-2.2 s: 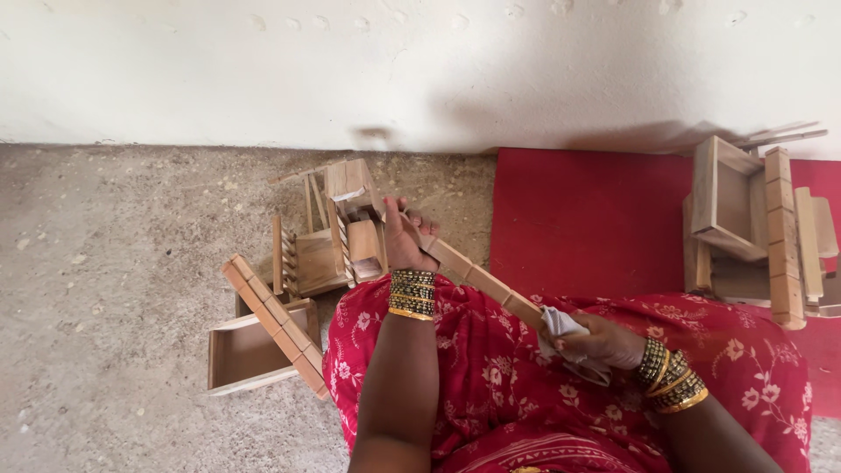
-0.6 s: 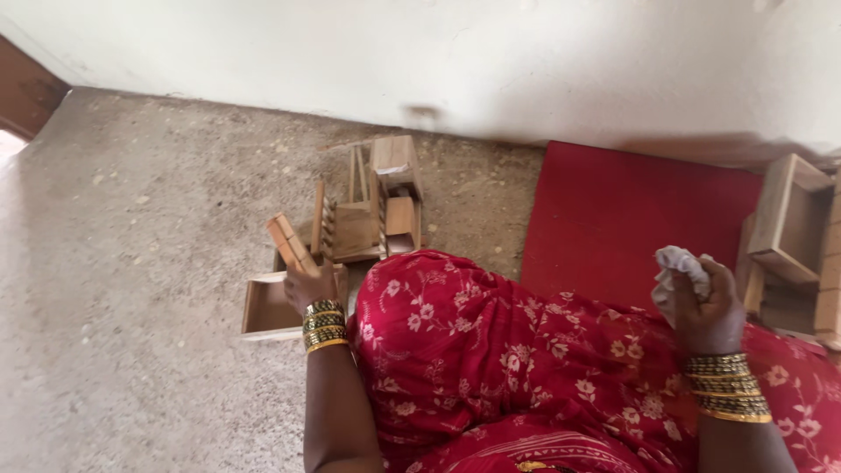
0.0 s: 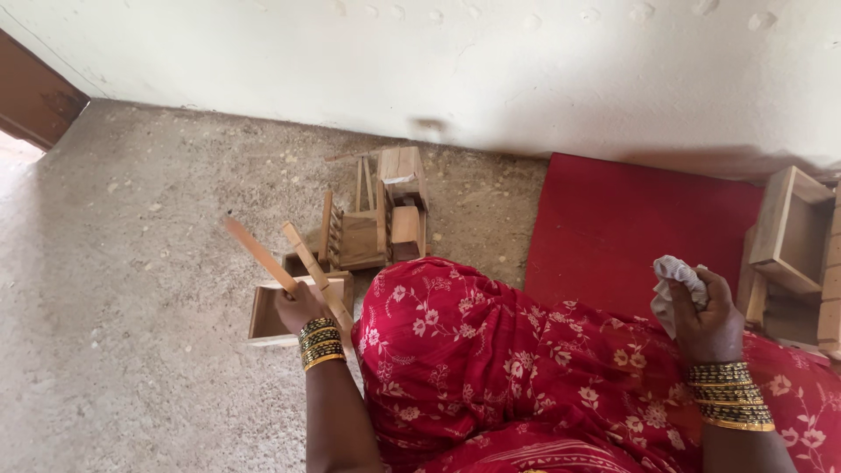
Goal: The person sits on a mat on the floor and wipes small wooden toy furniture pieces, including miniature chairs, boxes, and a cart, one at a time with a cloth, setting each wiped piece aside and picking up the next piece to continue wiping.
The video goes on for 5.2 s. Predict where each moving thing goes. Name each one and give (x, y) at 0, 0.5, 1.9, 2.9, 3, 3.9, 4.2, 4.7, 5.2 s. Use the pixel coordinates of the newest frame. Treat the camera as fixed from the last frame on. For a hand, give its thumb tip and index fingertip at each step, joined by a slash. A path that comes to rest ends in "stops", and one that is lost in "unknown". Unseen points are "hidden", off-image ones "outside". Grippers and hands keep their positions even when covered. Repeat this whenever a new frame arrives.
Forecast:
white wiping cloth: (675, 285) (666, 286) (557, 286) (813, 301) (822, 301) (703, 280) (697, 279) (648, 280) (682, 268)
reddish notched wooden bar: (279, 273) (469, 174) (496, 243) (825, 243) (827, 241) (822, 262) stops
pale notched wooden bar: (319, 279) (319, 279) (319, 279) (319, 279) (319, 279) (312, 268) (274, 200) (571, 254) (669, 274)
left hand: (299, 272)/(296, 279) (493, 199)/(480, 193) (468, 210)/(483, 220) (469, 208)/(476, 203) (473, 206)/(477, 204) (340, 274)/(314, 277) (312, 214)/(312, 214) (581, 279)/(572, 258) (580, 341)/(584, 307)
right hand: (676, 281)/(695, 271) (667, 285)/(686, 271) (544, 293)/(552, 281) (792, 300)/(830, 313) (797, 301)/outside (689, 279)/(713, 279) (679, 278)/(701, 274) (642, 281)/(643, 270) (698, 255)/(686, 251)

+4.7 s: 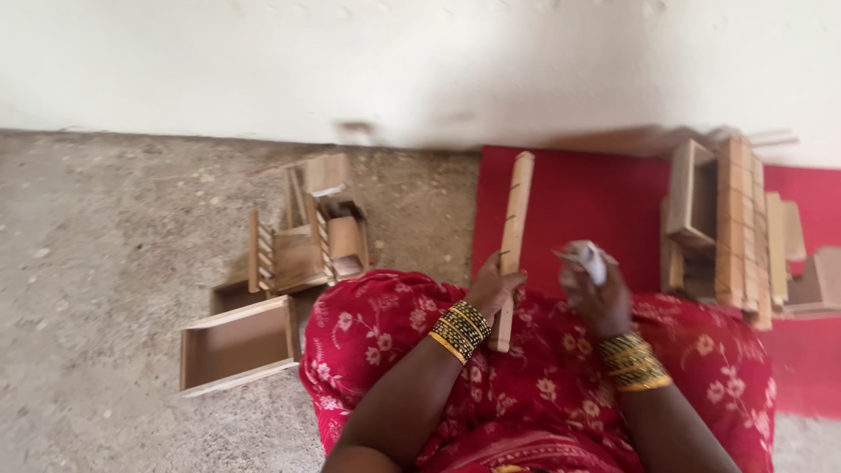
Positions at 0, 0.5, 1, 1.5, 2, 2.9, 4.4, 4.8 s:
white wiping cloth: (585, 263) (613, 248) (553, 273) (656, 246) (585, 276) (523, 317) (704, 251) (618, 259)
pale notched wooden bar: (513, 250) (602, 259) (594, 229) (637, 280) (620, 238) (441, 258) (713, 207) (718, 212)
left hand: (525, 271)/(514, 250) (531, 332)/(531, 297) (534, 307)/(525, 303) (546, 360)/(550, 351) (557, 357)/(561, 349) (410, 216)/(420, 233) (371, 215)/(376, 211) (387, 217)/(385, 212)
right hand: (580, 265)/(580, 254) (626, 234)/(615, 231) (539, 273)/(547, 265) (699, 229)/(695, 229) (606, 257)/(586, 261) (510, 337)/(515, 335) (685, 255)/(724, 254) (612, 265)/(630, 248)

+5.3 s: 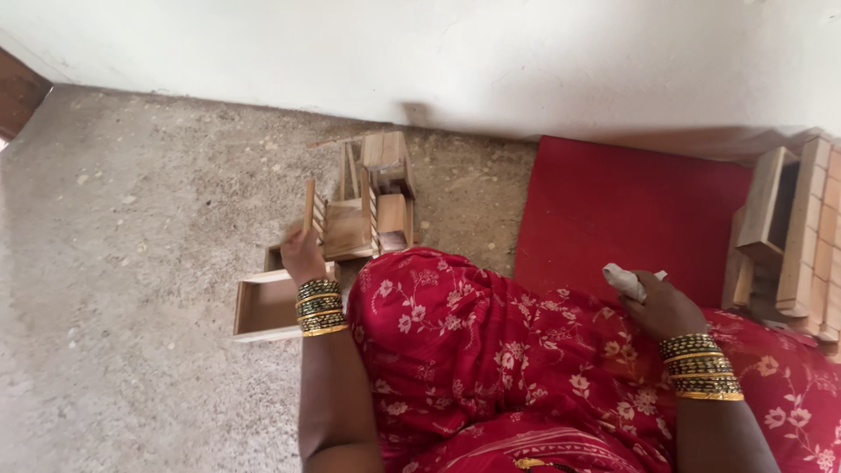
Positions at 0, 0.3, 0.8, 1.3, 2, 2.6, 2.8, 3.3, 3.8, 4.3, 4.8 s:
white wiping cloth: (627, 281) (626, 281) (624, 281) (640, 275) (600, 252) (653, 263) (646, 270) (645, 266) (654, 265) (661, 255) (619, 298)
shallow wooden tray: (281, 305) (285, 304) (278, 312) (278, 221) (589, 263) (613, 272) (614, 277) (612, 277) (611, 278) (613, 280) (609, 272)
left hand: (311, 223)/(305, 224) (309, 274)/(265, 291) (273, 329)/(250, 340) (256, 247)/(265, 238) (570, 251)/(544, 221) (585, 274)/(561, 230) (580, 274)/(563, 233) (579, 272)/(562, 234) (578, 277)/(560, 235) (577, 278)/(561, 237) (567, 265)/(557, 235)
right hand: (620, 292)/(630, 277) (621, 292)/(634, 279) (620, 294)/(631, 280) (635, 277)/(640, 279) (621, 257)/(600, 249) (624, 241)/(629, 233) (596, 252)/(598, 243) (591, 268)/(590, 268) (603, 255)/(608, 253) (623, 255)/(623, 249) (564, 338)/(560, 326)

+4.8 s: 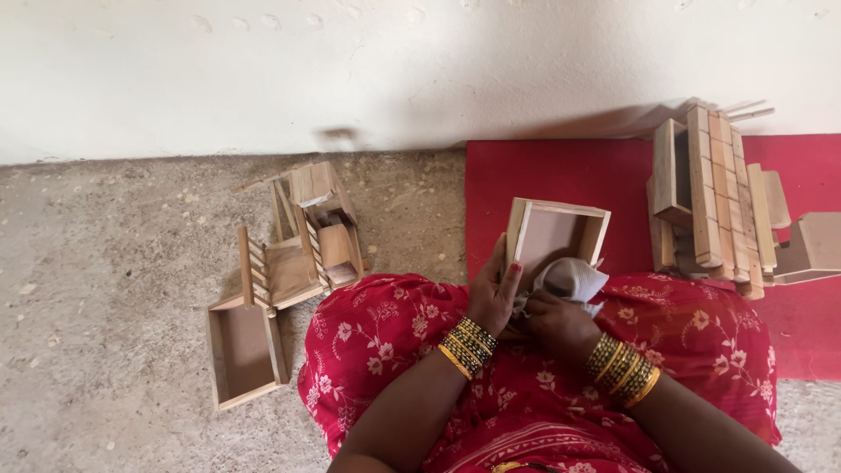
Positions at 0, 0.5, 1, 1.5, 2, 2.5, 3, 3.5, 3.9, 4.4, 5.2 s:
white wiping cloth: (568, 282) (561, 273) (565, 291) (557, 283) (549, 274) (592, 250) (609, 231) (540, 276) (576, 253) (629, 233) (591, 278)
shallow wooden tray: (553, 261) (546, 263) (533, 250) (554, 265) (542, 275) (542, 277) (542, 274) (568, 251) (571, 272) (568, 283) (585, 280)
left hand: (515, 264)/(500, 235) (513, 264)/(495, 237) (475, 243)/(492, 242) (466, 228)/(486, 235) (469, 239)/(494, 248) (472, 246)/(499, 250) (477, 251)/(507, 256) (499, 277)/(521, 284) (523, 288)/(523, 308) (517, 302)/(509, 316) (498, 313)/(504, 320)
right hand: (528, 332)/(522, 321) (545, 285)/(539, 272) (523, 311)/(518, 304) (639, 237)/(623, 250) (567, 281)/(571, 253) (564, 271)/(583, 242) (600, 239)/(598, 221) (536, 287)/(534, 262) (563, 259)/(559, 240) (627, 221)/(598, 222) (599, 246)/(571, 242)

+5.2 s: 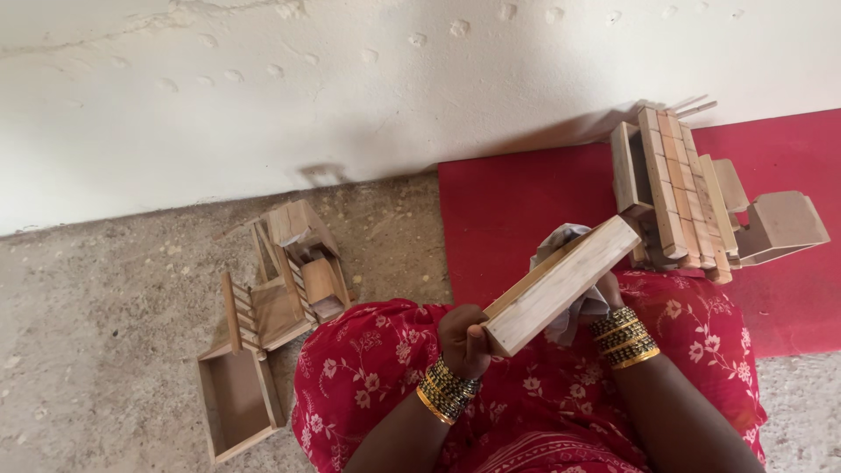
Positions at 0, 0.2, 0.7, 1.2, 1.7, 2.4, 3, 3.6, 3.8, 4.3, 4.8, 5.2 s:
white wiping cloth: (565, 282) (574, 294) (553, 294) (591, 251) (496, 294) (615, 248) (623, 205) (550, 224) (553, 228) (568, 226) (551, 235) (552, 241)
shallow wooden tray: (559, 285) (547, 274) (508, 266) (468, 252) (478, 253) (519, 290) (619, 170) (559, 199) (567, 202) (586, 191) stops
left hand: (478, 329)/(487, 334) (460, 311)/(482, 325) (434, 292)/(468, 283) (395, 285)/(420, 263) (410, 283)/(439, 266) (423, 263)/(456, 258) (459, 264)/(469, 265) (457, 270)/(466, 271) (462, 270)/(470, 270) (477, 289)/(486, 290) outside outside
right hand: (568, 251)/(543, 250) (573, 251)/(545, 253) (553, 272)/(524, 275) (608, 242)/(588, 240) (519, 278)/(501, 285) (616, 263)/(584, 253) (618, 236)/(615, 215) (564, 232)/(542, 221) (571, 235)/(550, 225) (580, 226)/(579, 227) (556, 249)/(562, 232) (554, 256)/(561, 242)

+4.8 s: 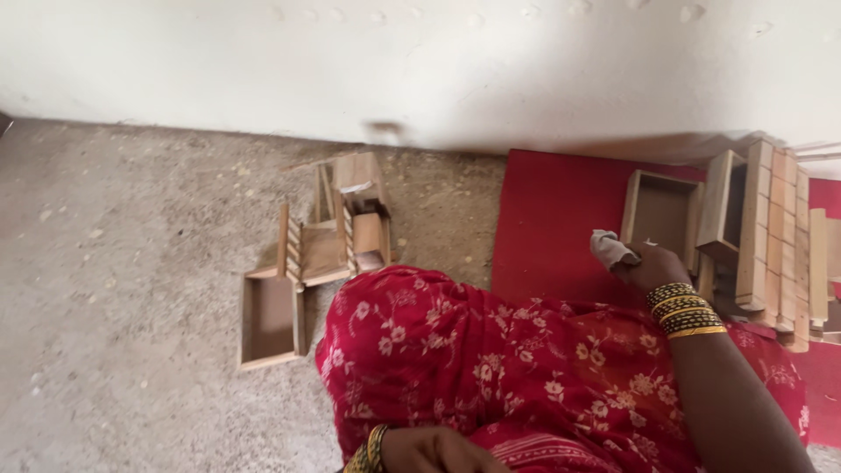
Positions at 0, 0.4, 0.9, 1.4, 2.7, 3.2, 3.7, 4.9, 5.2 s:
white wiping cloth: (610, 250) (609, 257) (607, 258) (604, 260) (616, 251) (554, 273) (560, 280) (615, 237) (613, 294)
shallow wooden tray: (271, 318) (271, 318) (271, 318) (271, 318) (460, 190) (552, 256) (562, 257) (557, 262) (565, 285)
left hand: outside outside outside (312, 344)/(323, 333) (404, 219)/(417, 210) (489, 259)/(505, 258) (495, 258)/(520, 265) (497, 267)/(497, 294) (480, 263)/(484, 290)
right hand: (612, 265)/(622, 250) (608, 272)/(619, 260) (604, 275)/(617, 258) (601, 275)/(614, 268) (630, 253)/(619, 238) (513, 297)/(515, 273) (513, 303)/(514, 278) (612, 240)/(600, 233) (621, 251)/(596, 245)

